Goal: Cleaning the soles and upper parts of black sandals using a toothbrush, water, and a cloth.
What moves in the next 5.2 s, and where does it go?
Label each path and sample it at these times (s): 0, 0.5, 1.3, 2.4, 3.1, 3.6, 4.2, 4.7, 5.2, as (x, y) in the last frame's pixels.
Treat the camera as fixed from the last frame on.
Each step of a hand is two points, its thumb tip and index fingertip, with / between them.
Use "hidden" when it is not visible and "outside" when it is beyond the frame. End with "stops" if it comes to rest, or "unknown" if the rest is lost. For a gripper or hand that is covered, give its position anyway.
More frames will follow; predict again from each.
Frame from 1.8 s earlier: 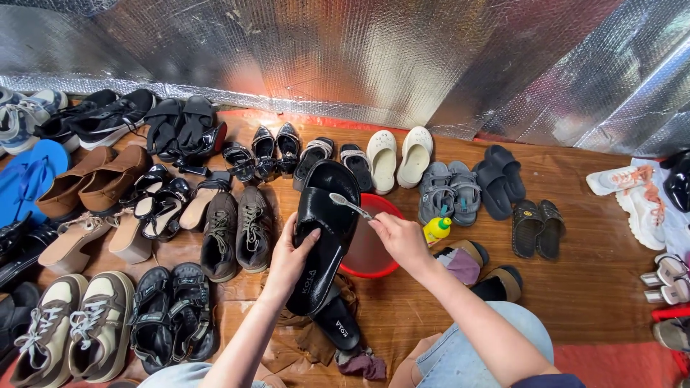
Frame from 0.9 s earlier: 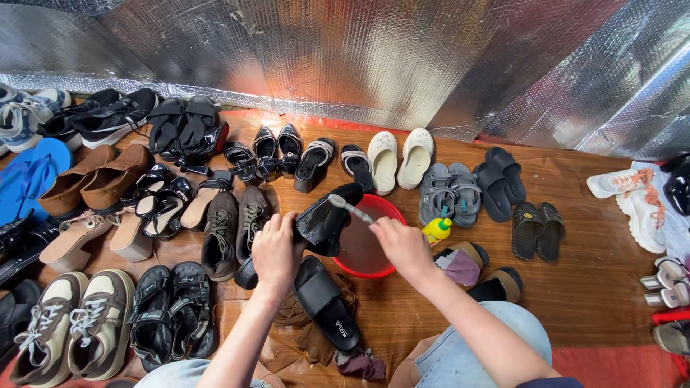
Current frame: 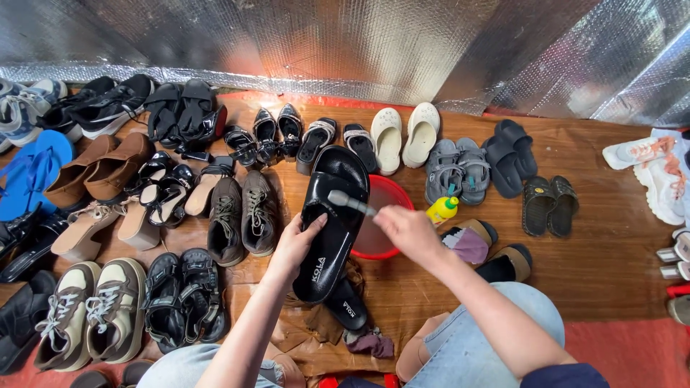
black KOLA slide sandal: (330, 224) (316, 206) (294, 195) (253, 187) (311, 206) (283, 202) (263, 206) (324, 196) (288, 184)
grey-white toothbrush: (360, 207) (378, 202) (347, 222) (332, 256) (334, 234) (329, 270) (357, 220) (384, 213) (380, 226)
left hand: (331, 214)/(324, 219) (307, 199)/(306, 200) (291, 201)/(297, 201) (213, 192)/(256, 180) (299, 201)/(287, 184) (252, 194)/(284, 199) (223, 205)/(259, 184) (286, 204)/(286, 204) (307, 212)/(286, 193)
right hand: (376, 217)/(378, 219) (391, 215)/(390, 217) (362, 235)/(369, 236) (346, 269)/(356, 278) (352, 239)/(362, 238) (349, 270)/(358, 267) (370, 227)/(370, 232) (353, 243)/(351, 211) (387, 243)/(388, 235)

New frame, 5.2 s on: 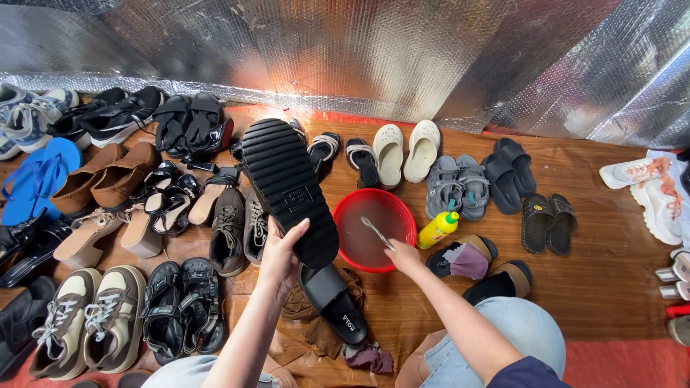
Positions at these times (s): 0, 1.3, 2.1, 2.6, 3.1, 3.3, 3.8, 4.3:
black KOLA slide sandal: (289, 192) (297, 185) (281, 183) (281, 184) (274, 180) (282, 187) (376, 221) (325, 219)
grey-white toothbrush: (378, 234) (377, 239) (410, 325) stops
small purple-grey cloth: (370, 359) (370, 359) (370, 359) (376, 354) (344, 334) (356, 260) (366, 247) (410, 224)
left hand: (307, 220)/(286, 201) (312, 225)/(295, 199) (291, 219)/(284, 194) (291, 220)/(286, 195) (291, 219)/(282, 192) (297, 212)/(281, 196) (373, 276)/(366, 244) (292, 232)/(328, 212)
right hand: (385, 251)/(387, 243) (381, 246)/(381, 249) (351, 314)/(353, 319) (343, 348)/(341, 345) (359, 317)/(352, 322) (379, 251)/(364, 250) (381, 217)/(368, 211) (392, 213)/(393, 184)

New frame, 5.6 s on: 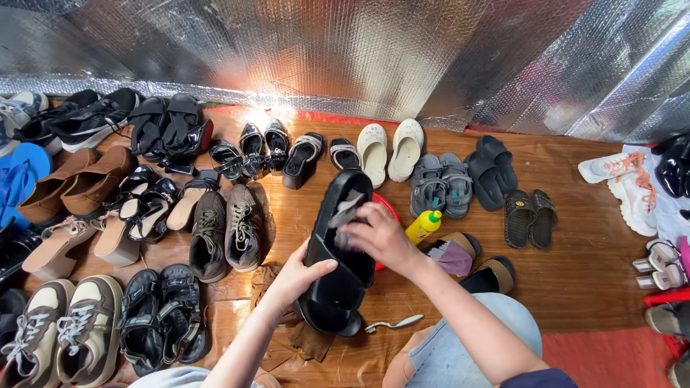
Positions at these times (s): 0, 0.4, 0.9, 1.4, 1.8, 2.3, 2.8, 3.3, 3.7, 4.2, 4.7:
black KOLA slide sandal: (339, 254) (341, 260) (333, 259) (352, 267) (331, 252) (342, 262) (330, 243) (315, 227) (329, 233) (301, 215) (334, 238)
small purple-grey cloth: (347, 219) (352, 226) (332, 240) (409, 192) (364, 228) (342, 229) (394, 203) (331, 253) (377, 207) (364, 255) (338, 240)
left hand: (337, 265)/(327, 234) (340, 268)/(334, 240) (351, 276)/(328, 237) (354, 282)/(343, 240) (300, 251)/(320, 250) (332, 267)/(334, 243) (327, 246)/(317, 225) (295, 224)/(293, 216) (291, 224)/(316, 237) (261, 223)/(293, 225) (316, 241)/(319, 232)
right hand: (347, 238)/(344, 228) (351, 233)/(343, 230) (331, 249)/(321, 237) (430, 168)/(420, 162) (374, 237)/(367, 217) (348, 258)/(342, 257) (407, 192)/(396, 181) (339, 259)/(331, 248) (390, 195)/(377, 178) (366, 243)/(358, 237) (354, 248)/(344, 252)

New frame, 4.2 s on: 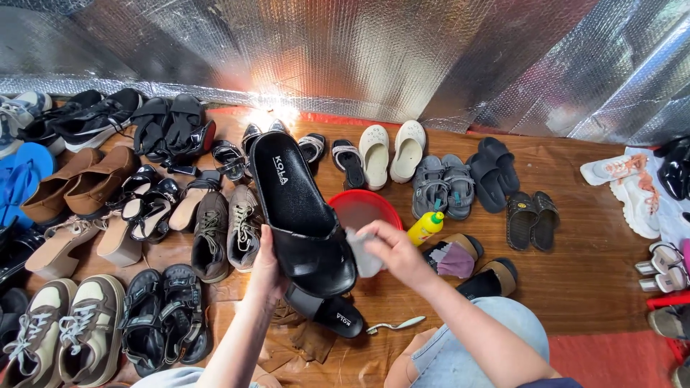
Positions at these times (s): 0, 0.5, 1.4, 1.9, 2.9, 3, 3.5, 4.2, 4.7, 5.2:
black KOLA slide sandal: (301, 213) (334, 237) (309, 217) (304, 226) (259, 222) (261, 224) (290, 224) (330, 267) (319, 211) (293, 223)
small purple-grey cloth: (364, 252) (339, 238) (312, 218) (350, 273) (344, 256) (348, 242) (350, 239) (381, 215) (373, 214) (364, 230)
left hand: (261, 221)/(293, 224) (316, 240)/(319, 231) (283, 219)/(309, 228) (242, 224)/(289, 218) (208, 217)/(238, 204) (202, 222)/(234, 207) (253, 215)/(263, 206) (338, 260)/(329, 245) (306, 220)/(248, 185) (260, 216)/(291, 214)
right hand: (367, 241)/(358, 235) (355, 246)/(345, 250) (314, 302)/(312, 251) (342, 295)/(347, 277) (343, 270)/(342, 265) (351, 258)/(347, 249) (349, 254)/(346, 230) (387, 217)/(377, 191) (362, 228)/(368, 196) (376, 215)/(364, 209)

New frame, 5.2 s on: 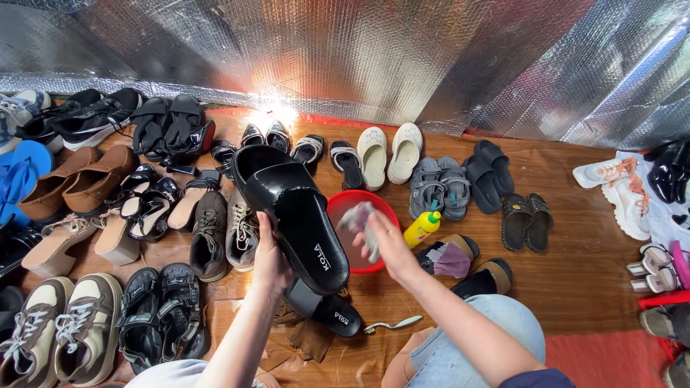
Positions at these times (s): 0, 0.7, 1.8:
black KOLA slide sandal: (291, 219) (345, 249) (352, 277)
small purple-grey cloth: (361, 227) (349, 194) (366, 213)
left hand: (259, 211)/(289, 210) (341, 249)/(338, 223) (352, 284)/(354, 256)
right hand: (373, 213)/(361, 207) (343, 255)/(340, 242) (374, 223)/(373, 213)

